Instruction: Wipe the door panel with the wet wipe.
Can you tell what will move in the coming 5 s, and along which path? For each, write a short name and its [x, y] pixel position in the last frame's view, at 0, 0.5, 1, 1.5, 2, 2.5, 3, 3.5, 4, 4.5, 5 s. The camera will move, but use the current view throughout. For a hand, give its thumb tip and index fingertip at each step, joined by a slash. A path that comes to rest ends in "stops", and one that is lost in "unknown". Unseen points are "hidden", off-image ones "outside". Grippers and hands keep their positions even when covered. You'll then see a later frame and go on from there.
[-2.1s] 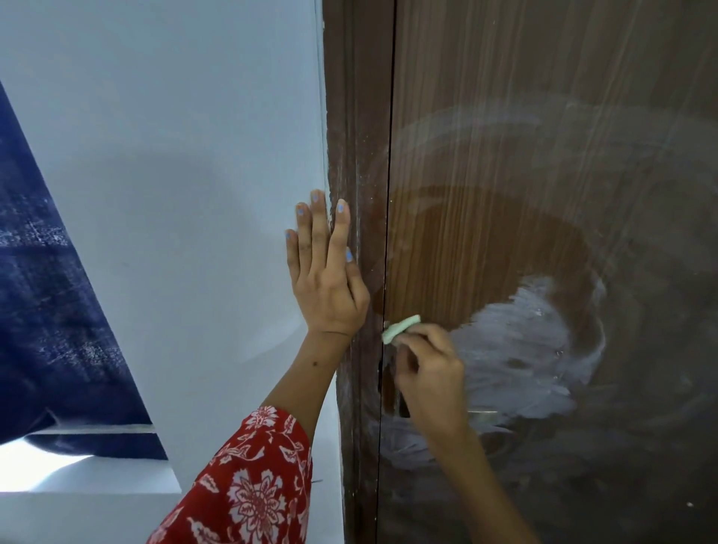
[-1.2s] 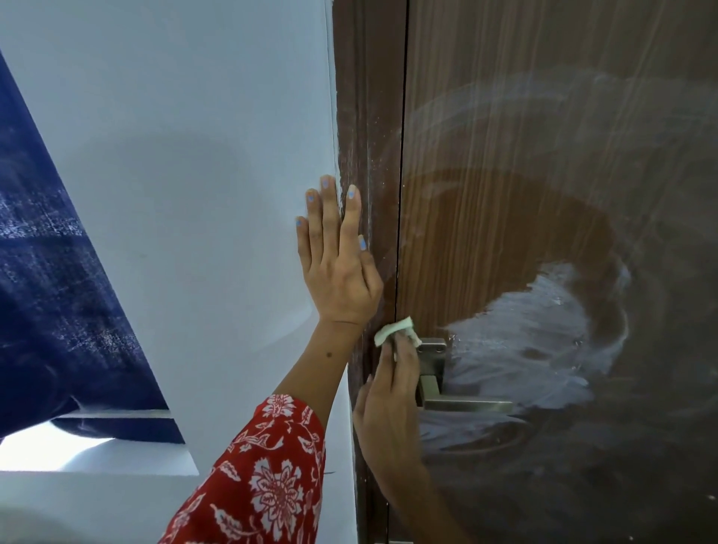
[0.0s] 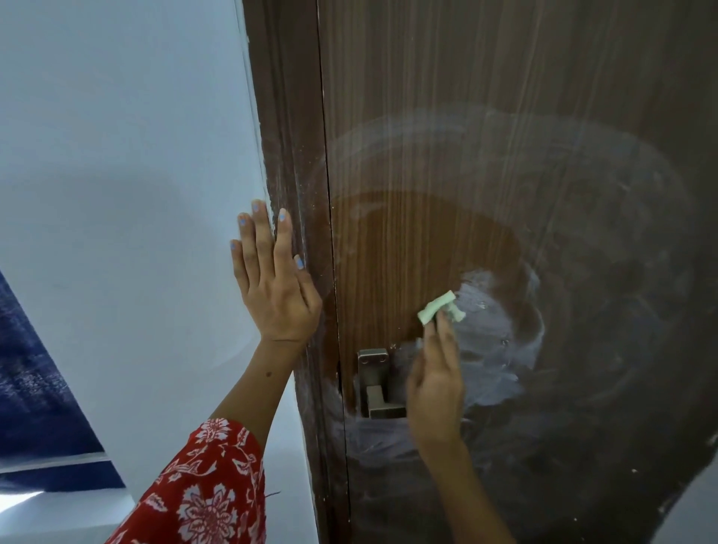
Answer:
pale green wet wipe: [441, 307] [442, 302] [459, 304] [480, 278] [485, 305] [461, 337] [513, 333] [490, 331] [549, 337] [510, 287] [517, 273]
right hand: [418, 347]/[432, 317] [440, 315]/[442, 299] [463, 308]/[462, 296] [478, 285]/[483, 270] [480, 316]/[490, 298] [468, 340]/[468, 330] [520, 329]/[528, 322] [496, 333]/[500, 323] [550, 337]/[560, 332] [518, 285]/[528, 275] [521, 275]/[530, 263]

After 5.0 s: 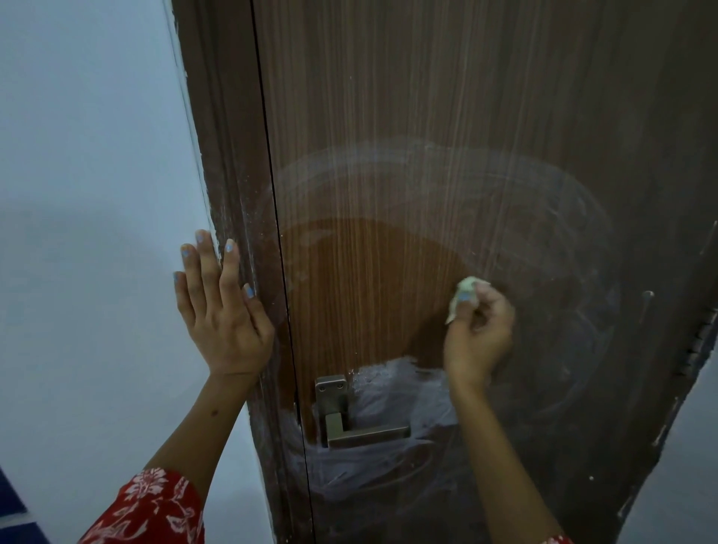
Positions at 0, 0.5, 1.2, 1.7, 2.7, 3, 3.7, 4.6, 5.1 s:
pale green wet wipe: [466, 294] [422, 365] [380, 351] [352, 378] [421, 366] [432, 368] [466, 385] [445, 383] [484, 410]
right hand: [470, 296]/[476, 284] [423, 368]/[426, 357] [387, 365]/[382, 349] [362, 398]/[352, 387] [425, 380]/[421, 368] [432, 380]/[430, 366] [466, 387]/[473, 376] [454, 391]/[451, 375] [481, 417]/[486, 404]

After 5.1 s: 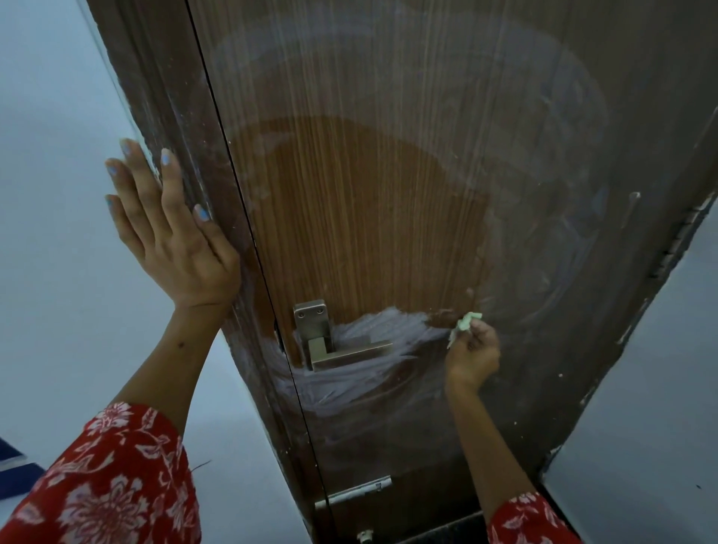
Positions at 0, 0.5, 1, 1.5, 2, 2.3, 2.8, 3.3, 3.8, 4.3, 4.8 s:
pale green wet wipe: [466, 324] [403, 323] [401, 322] [396, 312] [356, 327] [354, 316] [369, 344] [411, 344] [454, 330] [416, 352] [369, 363]
left hand: [188, 204]/[155, 151] [185, 204]/[148, 154] [188, 201]/[155, 151] [189, 203]/[158, 152] [190, 202]/[158, 151] [190, 202]/[159, 152] [191, 200]/[158, 152] [187, 203]/[152, 152] [188, 203]/[155, 153] [204, 239]/[168, 191] [224, 317]/[197, 270]
right hand: [462, 330]/[467, 318] [410, 335]/[410, 321] [395, 359]/[399, 322] [361, 365]/[381, 310] [351, 404]/[335, 340] [355, 371]/[337, 319] [355, 427]/[357, 363] [379, 406]/[406, 342] [400, 370]/[454, 328] [361, 388]/[418, 345] [310, 407]/[360, 355]

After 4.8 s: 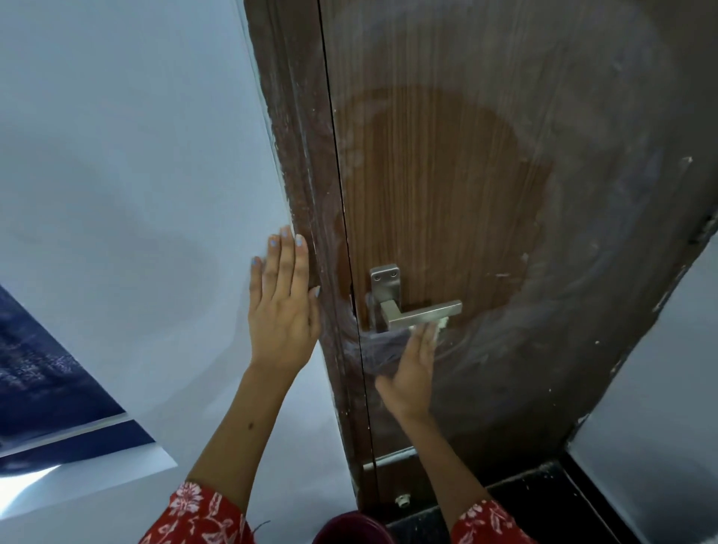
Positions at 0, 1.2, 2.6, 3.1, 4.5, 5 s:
pale green wet wipe: [431, 326] [412, 334] [370, 340] [350, 298] hidden hidden
left hand: [310, 281]/[292, 235] [282, 405]/[296, 367] [261, 388]/[275, 356] [275, 379]/[287, 347] [284, 361]/[296, 334] unknown
right hand: [375, 368]/[422, 318] [360, 380]/[407, 328] [323, 386]/[363, 336] [315, 355]/[338, 295] unknown

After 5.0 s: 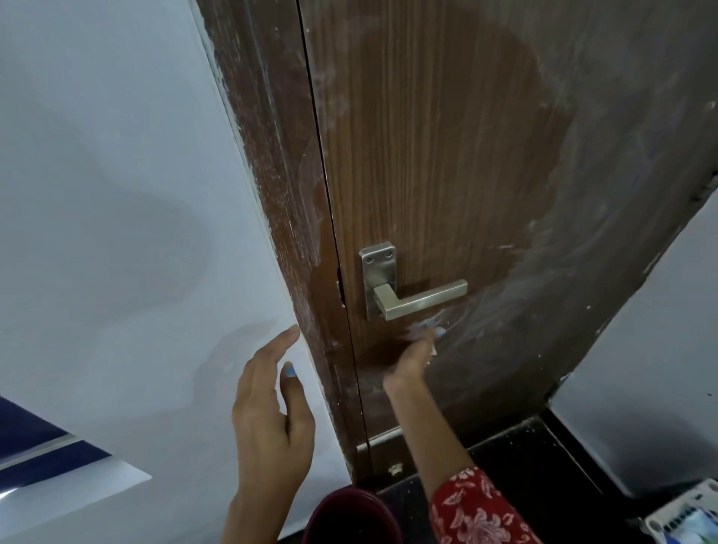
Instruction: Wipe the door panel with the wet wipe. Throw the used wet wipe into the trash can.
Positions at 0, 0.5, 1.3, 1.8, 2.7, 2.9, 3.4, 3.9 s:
pale green wet wipe: hidden hidden [494, 312] [505, 243] [517, 135] [577, 91] [314, 275] outside

